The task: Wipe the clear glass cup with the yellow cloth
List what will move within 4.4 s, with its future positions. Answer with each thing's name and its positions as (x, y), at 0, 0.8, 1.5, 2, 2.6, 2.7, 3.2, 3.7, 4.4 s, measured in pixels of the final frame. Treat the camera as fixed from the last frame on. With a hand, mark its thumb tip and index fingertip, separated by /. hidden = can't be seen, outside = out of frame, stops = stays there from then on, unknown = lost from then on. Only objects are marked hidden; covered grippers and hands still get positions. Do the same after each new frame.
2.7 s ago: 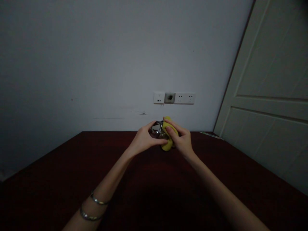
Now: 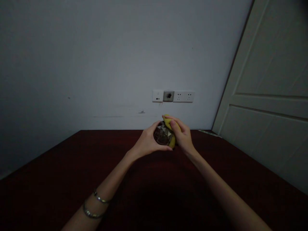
clear glass cup: (163, 133) (160, 132) (161, 132) (161, 130) (158, 127) (158, 127) (159, 129) (160, 133) (162, 134)
yellow cloth: (172, 131) (166, 128) (170, 126) (171, 126) (170, 128) (170, 127) (170, 130) (170, 129) (171, 133)
left hand: (173, 150)/(163, 121) (168, 143)/(163, 125) (172, 145)/(163, 124) (173, 144)/(163, 124) (170, 132)/(166, 129) (169, 131)/(166, 130) (166, 144)/(158, 120) (168, 147)/(163, 120) (169, 148)/(164, 120)
right hand: (170, 123)/(164, 119) (161, 134)/(156, 126) (164, 130)/(162, 122) (167, 130)/(165, 122) (160, 146)/(165, 116) (158, 144)/(163, 118) (161, 131)/(165, 113) (166, 126)/(163, 122) (169, 121)/(164, 119)

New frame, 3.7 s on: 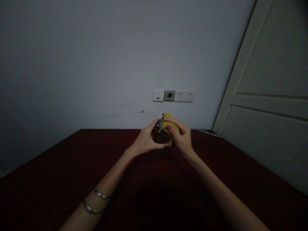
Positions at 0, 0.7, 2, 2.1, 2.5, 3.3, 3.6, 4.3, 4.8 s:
left hand: (169, 146)/(163, 120) (169, 148)/(165, 120) (169, 142)/(167, 126) (170, 143)/(167, 125) (168, 140)/(163, 124) (172, 148)/(168, 125) (171, 145)/(167, 125) (164, 133)/(164, 137) (166, 147)/(163, 125)
right hand: (167, 125)/(163, 121) (170, 120)/(164, 118) (167, 125)/(165, 119) (169, 122)/(167, 116) (162, 133)/(161, 126) (167, 126)/(164, 120) (163, 132)/(160, 126) (160, 144)/(164, 115) (162, 134)/(163, 117)

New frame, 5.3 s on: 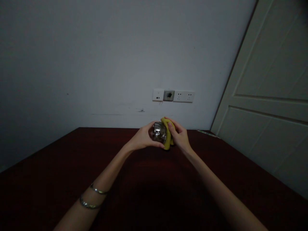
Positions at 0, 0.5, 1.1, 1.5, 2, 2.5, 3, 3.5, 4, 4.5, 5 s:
yellow cloth: (168, 133) (167, 132) (167, 134) (166, 131) (166, 131) (168, 132) (163, 127) (164, 128) (169, 129) (170, 130) (165, 129)
left hand: (166, 147)/(163, 125) (164, 148)/(162, 122) (164, 151)/(164, 127) (165, 146)/(163, 126) (165, 141)/(163, 127) (166, 140)/(163, 128) (163, 141)/(160, 128) (166, 144)/(163, 130) (165, 134)/(164, 133) (164, 146)/(155, 116) (164, 144)/(159, 125)
right hand: (167, 123)/(163, 119) (164, 126)/(162, 120) (160, 128)/(158, 123) (161, 128)/(159, 121) (162, 129)/(160, 121) (165, 125)/(163, 118) (159, 132)/(156, 125) (160, 131)/(156, 124) (159, 143)/(162, 115) (161, 131)/(164, 115) (160, 129)/(158, 119)

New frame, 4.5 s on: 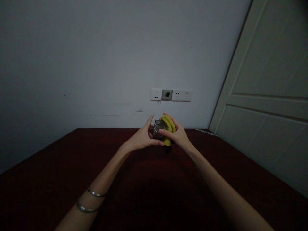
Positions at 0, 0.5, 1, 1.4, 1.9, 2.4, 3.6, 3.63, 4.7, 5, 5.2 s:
clear glass cup: (160, 129) (153, 130) (157, 134) (159, 133) (158, 133) (157, 131) (159, 129) (159, 128) (152, 129) (156, 134) (151, 129)
yellow cloth: (169, 130) (163, 128) (166, 128) (168, 131) (166, 130) (166, 130) (169, 128) (169, 127) (162, 128) (167, 131) (161, 129)
left hand: (163, 145)/(154, 116) (163, 143)/(158, 124) (168, 147)/(163, 125) stops
right hand: (159, 131)/(163, 114) (159, 128)/(156, 119) (162, 128)/(158, 123) (163, 124)/(159, 121) (159, 128)/(156, 123) (163, 125)/(159, 120) (158, 130)/(164, 112) (159, 129)/(164, 112) (158, 137)/(153, 126) (163, 126)/(158, 118) (158, 137)/(152, 128)

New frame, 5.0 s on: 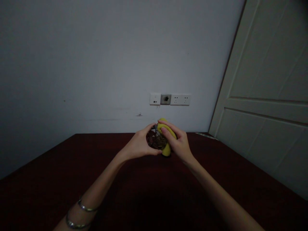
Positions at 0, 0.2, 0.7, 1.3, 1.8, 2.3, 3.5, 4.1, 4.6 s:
clear glass cup: (156, 139) (151, 134) (155, 134) (157, 136) (156, 133) (156, 136) (158, 139) stops
left hand: (162, 152)/(160, 124) (161, 148)/(159, 125) (165, 149)/(161, 126) (165, 150)/(163, 127) (162, 146)/(162, 130) (161, 156)/(161, 132) (163, 155)/(160, 133) (165, 153)/(160, 134) (165, 157)/(163, 133)
right hand: (162, 130)/(157, 123) (158, 142)/(152, 133) (161, 136)/(157, 127) (163, 136)/(159, 127) (157, 150)/(162, 119) (157, 142)/(161, 119) (162, 129)/(158, 125) (160, 134)/(157, 127) (165, 133)/(162, 126)

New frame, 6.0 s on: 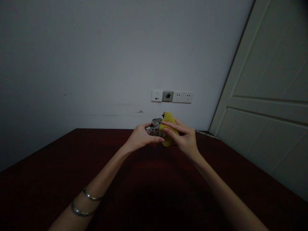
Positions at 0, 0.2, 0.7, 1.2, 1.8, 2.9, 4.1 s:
left hand: (164, 141)/(161, 127) (165, 142)/(161, 128) (166, 144)/(161, 130) (165, 143)/(163, 134) (159, 149)/(159, 127) (163, 145)/(159, 123) (164, 142)/(158, 122)
right hand: (164, 131)/(161, 123) (162, 135)/(160, 128) (162, 131)/(159, 124) (162, 142)/(163, 117) (163, 134)/(165, 115) (170, 121)/(165, 117) (161, 132)/(158, 126)

